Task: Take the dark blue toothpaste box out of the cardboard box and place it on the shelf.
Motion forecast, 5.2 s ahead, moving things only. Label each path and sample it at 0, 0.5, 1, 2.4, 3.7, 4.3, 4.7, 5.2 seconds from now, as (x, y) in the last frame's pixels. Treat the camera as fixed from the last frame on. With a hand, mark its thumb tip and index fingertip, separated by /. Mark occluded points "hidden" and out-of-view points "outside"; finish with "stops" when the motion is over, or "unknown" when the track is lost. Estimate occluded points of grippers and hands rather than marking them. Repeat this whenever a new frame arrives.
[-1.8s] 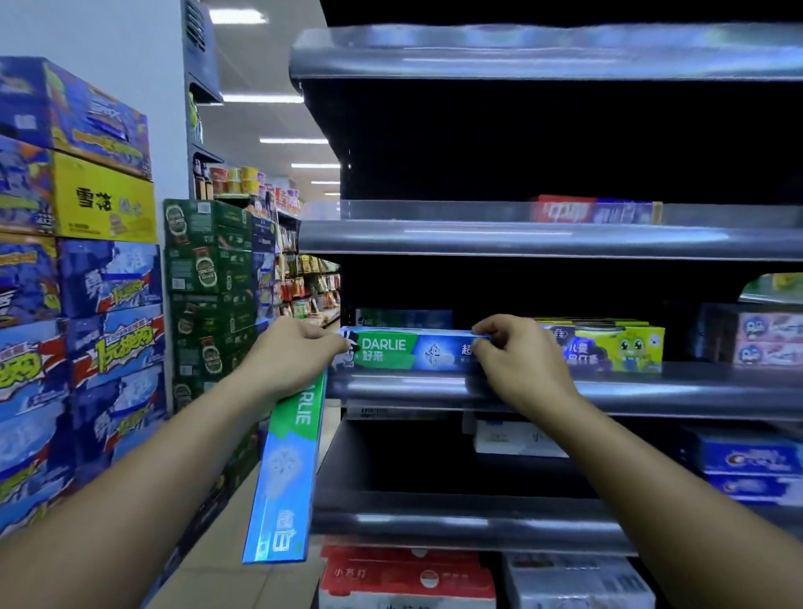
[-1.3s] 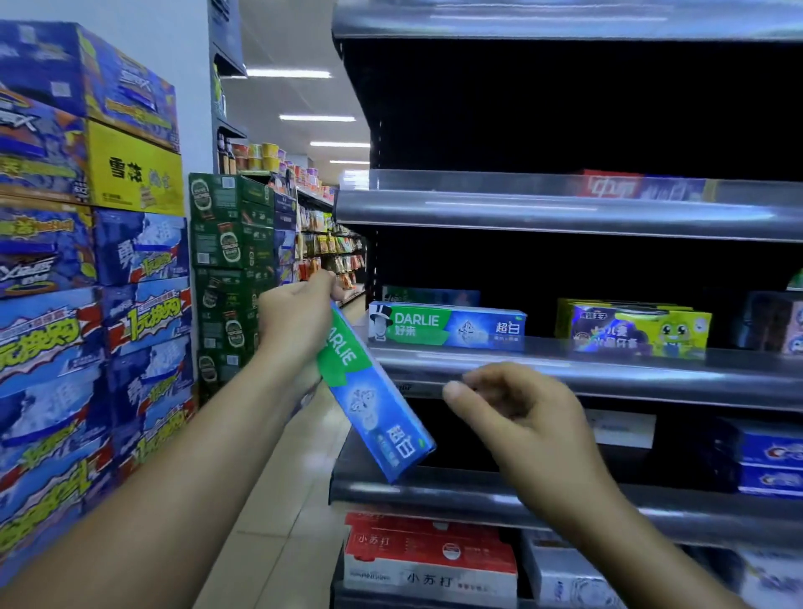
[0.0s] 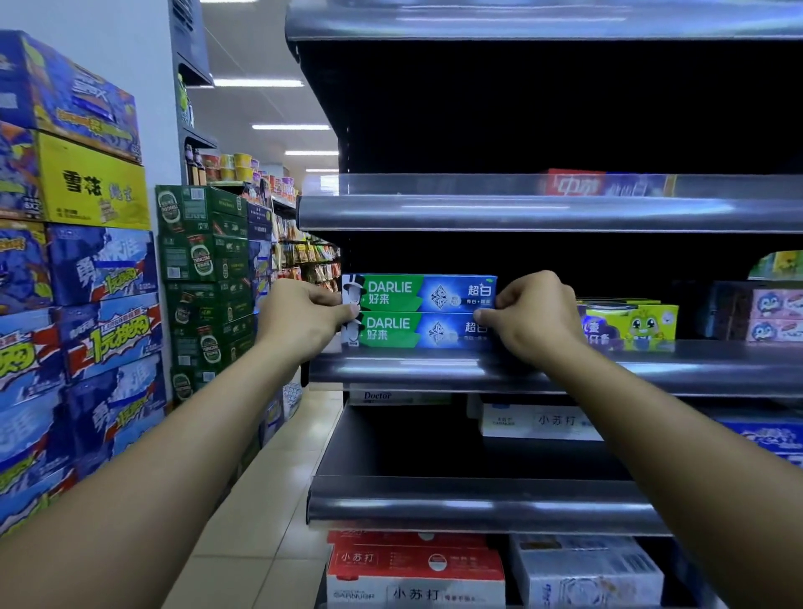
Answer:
blue-green Darlie toothpaste box: hidden hidden outside outside outside (519, 508) (465, 383) (417, 299)
blue-green Darlie toothpaste box: hidden hidden outside outside outside outside (363, 541) (281, 416)
left hand: (361, 305)/(344, 307) (372, 356)/(359, 346) outside outside outside/(562, 594) (474, 466)/(472, 451) (393, 373)/(366, 344) (358, 302)/(344, 311)
right hand: (473, 311)/(501, 320) (531, 360)/(536, 357) outside outside (609, 602)/(632, 569) (534, 565)/(528, 499) (534, 441)/(570, 385) (467, 300)/(489, 274)

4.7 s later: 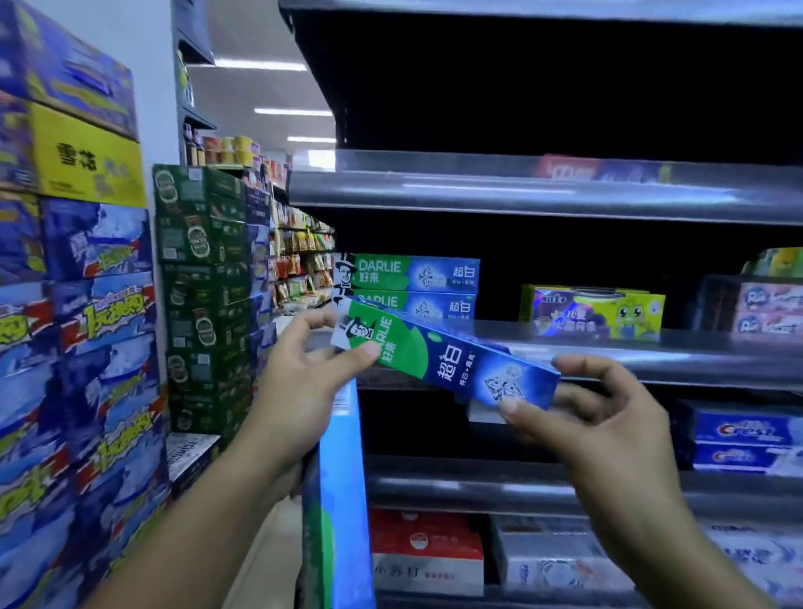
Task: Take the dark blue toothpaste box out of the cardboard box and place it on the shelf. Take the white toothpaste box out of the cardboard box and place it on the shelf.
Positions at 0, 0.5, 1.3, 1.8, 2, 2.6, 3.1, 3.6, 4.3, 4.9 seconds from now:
blue-green Darlie toothpaste box: (445, 358) (405, 278) (404, 313) stops
blue-green Darlie toothpaste box: (336, 502) (265, 387) (323, 380) (386, 393) (407, 353) (422, 262) (407, 275) stops
left hand: (377, 347)/(352, 320) (347, 280)/(333, 289) (328, 229)/(330, 265) (357, 345)/(345, 319) (402, 454)/(399, 415) (349, 269)/(325, 250) (352, 297)/(330, 289) (341, 279)/(315, 259) outside outside
right hand: (510, 415)/(550, 365) (455, 282)/(478, 257) (328, 378)/(357, 350) (389, 385)/(438, 330) (403, 376)/(459, 328) (486, 246)/(503, 228) (469, 298)/(480, 270) (477, 294)/(481, 285) outside outside

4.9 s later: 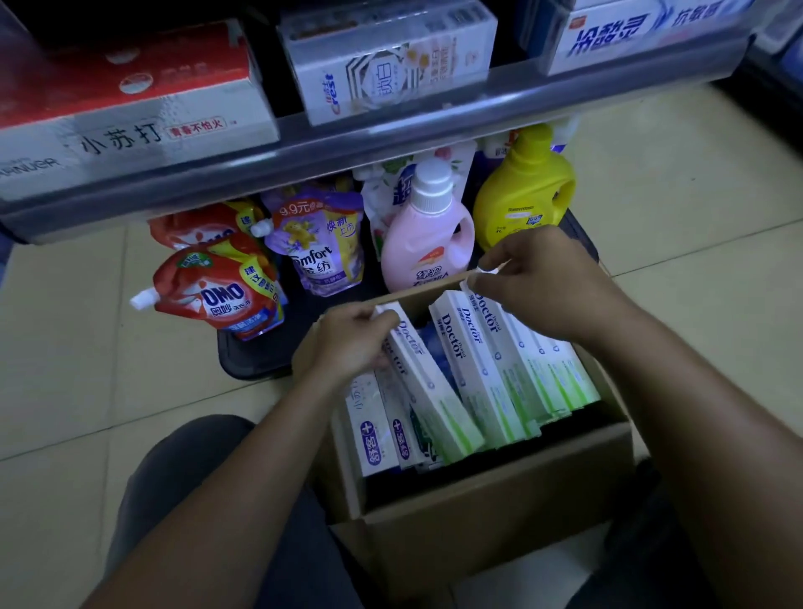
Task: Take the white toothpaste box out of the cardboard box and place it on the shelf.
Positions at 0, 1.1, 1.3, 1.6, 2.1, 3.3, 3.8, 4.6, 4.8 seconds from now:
white Doctor toothpaste box: (429, 379) (509, 230) (502, 237) (483, 235) outside outside outside stops
white Doctor toothpaste box: (474, 369) (485, 387) (472, 401) (417, 390) hidden hidden hidden hidden hidden
left hand: (398, 316)/(396, 326) (463, 326)/(444, 311) (443, 346)/(441, 319) (390, 341)/(388, 323) outside unknown
right hand: (463, 275)/(479, 273) (547, 243)/(553, 232) (543, 247)/(544, 236) (534, 241)/(530, 235) outside outside unknown

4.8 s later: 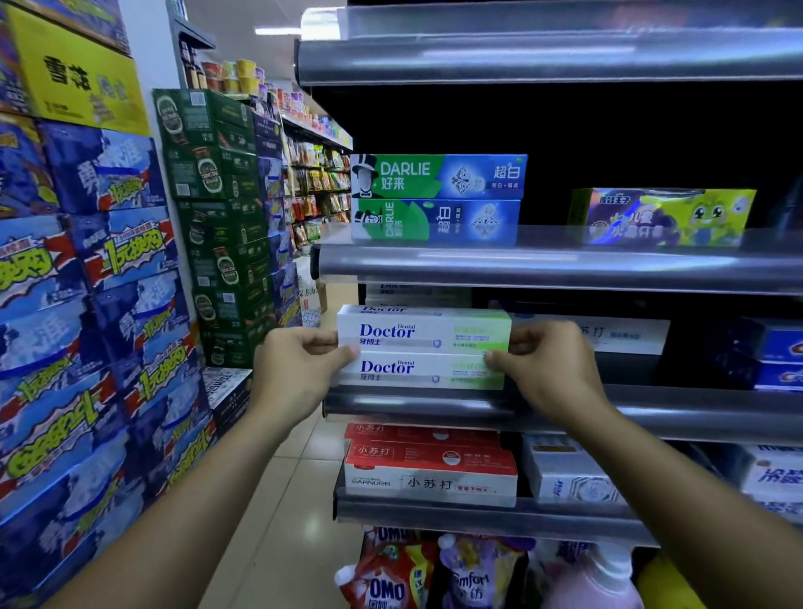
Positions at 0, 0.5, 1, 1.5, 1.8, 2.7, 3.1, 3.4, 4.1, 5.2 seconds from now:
white Doctor toothpaste box: (420, 370) (413, 346) (412, 341) (412, 341) (412, 341) (412, 341) (412, 341) (412, 341) (412, 341) hidden
white Doctor toothpaste box: (424, 329) (416, 314) hidden hidden hidden hidden hidden hidden (419, 308) (419, 308)
white Doctor toothpaste box: hidden hidden outside outside outside outside outside outside (546, 439) (409, 352)
white Doctor toothpaste box: hidden hidden outside outside outside outside outside outside (392, 573) (325, 457)
left hand: (358, 347)/(353, 338) (358, 323)/(337, 320) (543, 587)/(544, 565) outside outside outside outside outside (408, 499)/(430, 432) (316, 349)/(317, 340)
right hand: (484, 355)/(496, 349) (477, 330)/(495, 332) (634, 546)/(629, 522) outside outside outside outside outside (621, 465)/(642, 421) (459, 350)/(466, 351)

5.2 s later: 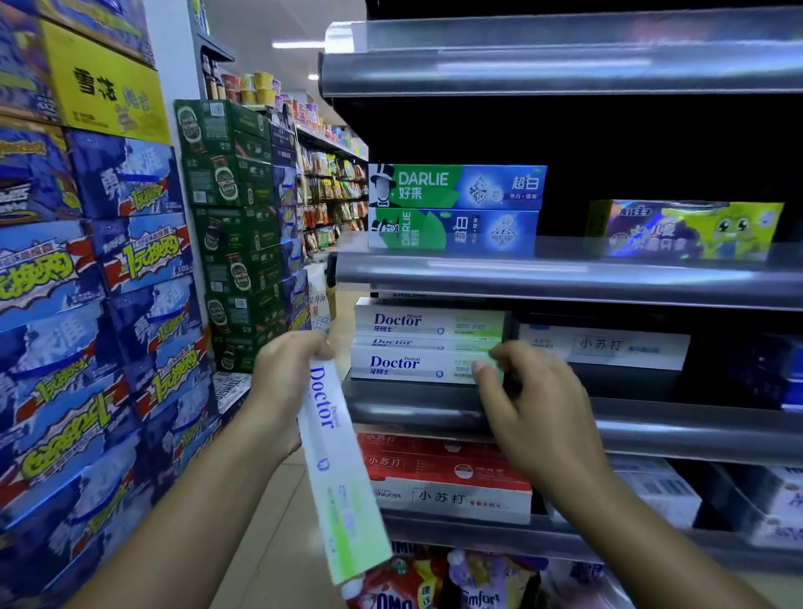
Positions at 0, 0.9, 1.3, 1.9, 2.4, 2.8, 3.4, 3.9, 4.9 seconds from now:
white Doctor toothpaste box: (339, 467) (432, 331) (429, 325) (430, 317) stops
white Doctor toothpaste box: hidden hidden hidden hidden outside outside outside outside (668, 563)
left hand: (331, 356)/(331, 347) (366, 334)/(356, 316) (370, 337)/(356, 331) (388, 432)/(392, 428) outside outside outside outside (506, 563)/(511, 509)
right hand: (476, 361)/(482, 362) (487, 335)/(506, 322) (483, 342)/(502, 321) (580, 463)/(586, 454) outside outside outside outside (748, 578)/(724, 557)

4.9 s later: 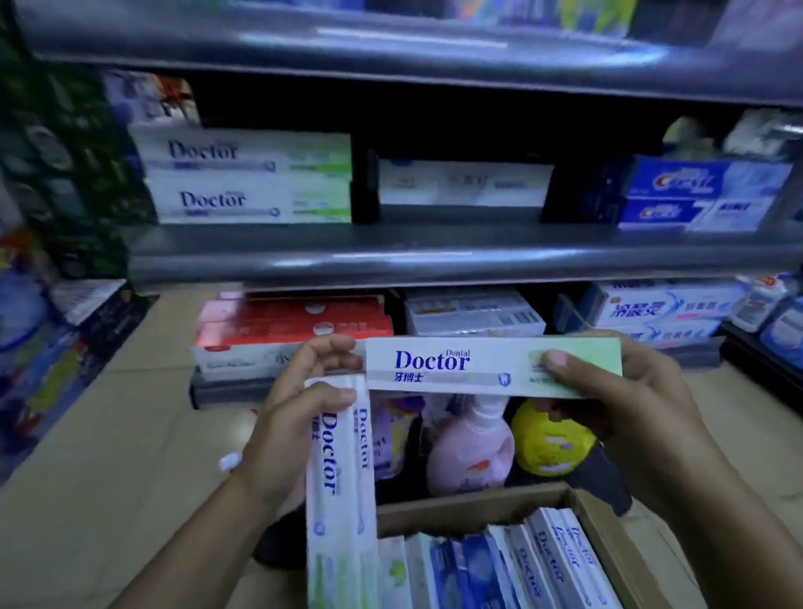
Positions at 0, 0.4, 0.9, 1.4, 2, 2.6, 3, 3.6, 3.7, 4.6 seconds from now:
white Doctor toothpaste box: (492, 367) (334, 245) (249, 148) (259, 211) (219, 192) (219, 192) (243, 206) (252, 205) (252, 205) hidden
white Doctor toothpaste box: (341, 502) (21, 443) outside (57, 366) (88, 249) (230, 154) (242, 156) (245, 160) (245, 160) hidden
left hand: (345, 400)/(357, 351) (129, 349)/(201, 256) (48, 211)/(131, 140) (126, 247)/(168, 238) outside (150, 180)/(117, 145) (167, 184)/(138, 175) (122, 183)/(90, 147) (199, 259)/(182, 229) (539, 554)/(576, 541)
right hand: (557, 365)/(546, 357) (422, 230)/(438, 227) (316, 158)/(367, 121) (324, 193)/(335, 186) (175, 314)/(214, 287) (323, 167)/(343, 150) (341, 200)/(353, 188) (369, 201)/(388, 185) (422, 252)/(433, 243) (629, 575)/(635, 544)

